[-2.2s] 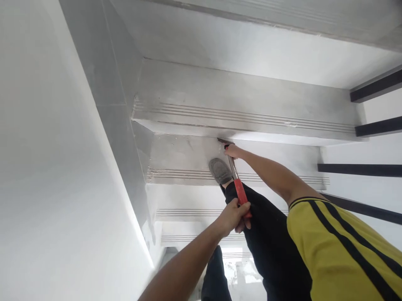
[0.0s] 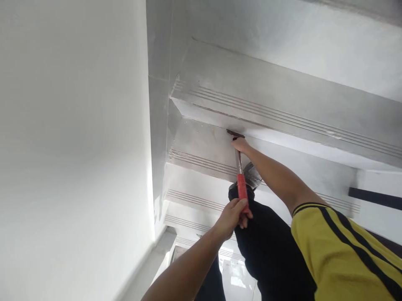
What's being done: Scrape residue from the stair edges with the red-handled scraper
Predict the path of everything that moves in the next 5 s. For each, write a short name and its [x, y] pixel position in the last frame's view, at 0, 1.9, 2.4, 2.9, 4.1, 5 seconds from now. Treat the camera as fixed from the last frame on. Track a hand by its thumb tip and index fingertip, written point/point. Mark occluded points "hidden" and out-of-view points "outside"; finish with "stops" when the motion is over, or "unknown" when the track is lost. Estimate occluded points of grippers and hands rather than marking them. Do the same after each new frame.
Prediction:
red-handled scraper: [241, 171] [287, 220] [273, 227] hidden [234, 208] [250, 202]
left hand: [246, 192]/[248, 203] [285, 241]/[276, 227] [288, 272]/[283, 264] [243, 272]/[244, 267] [203, 290]/[208, 282] [201, 280]/[205, 274]

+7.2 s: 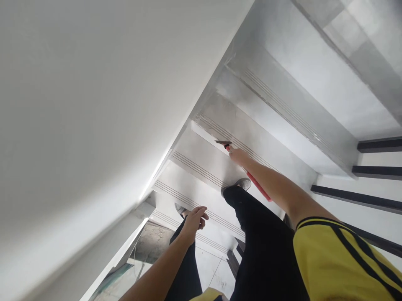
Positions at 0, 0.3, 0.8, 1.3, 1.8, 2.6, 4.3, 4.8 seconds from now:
red-handled scraper: [245, 171] [237, 169] [220, 165] [225, 162] [211, 156] [227, 135] [253, 131] [237, 124]
left hand: [207, 207]/[208, 209] [209, 197]/[217, 200] [223, 187]/[221, 196] [234, 175]/[231, 183] [212, 174]/[212, 181] [219, 190]/[219, 193] [187, 209]/[188, 210] [188, 208]/[189, 210]

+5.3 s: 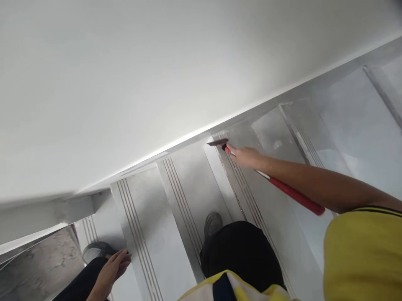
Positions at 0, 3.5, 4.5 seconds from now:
red-handled scraper: [265, 176] hidden [169, 253]

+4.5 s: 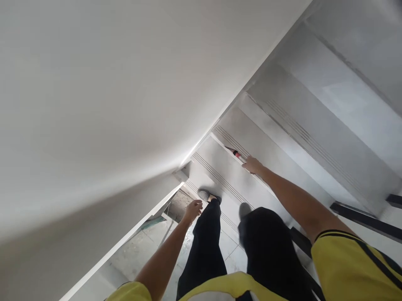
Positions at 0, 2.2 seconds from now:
red-handled scraper: [251, 167] [197, 178]
left hand: [203, 203]/[202, 203] [200, 186]/[203, 193]
right hand: [242, 166]/[244, 164] [192, 167]/[193, 168]

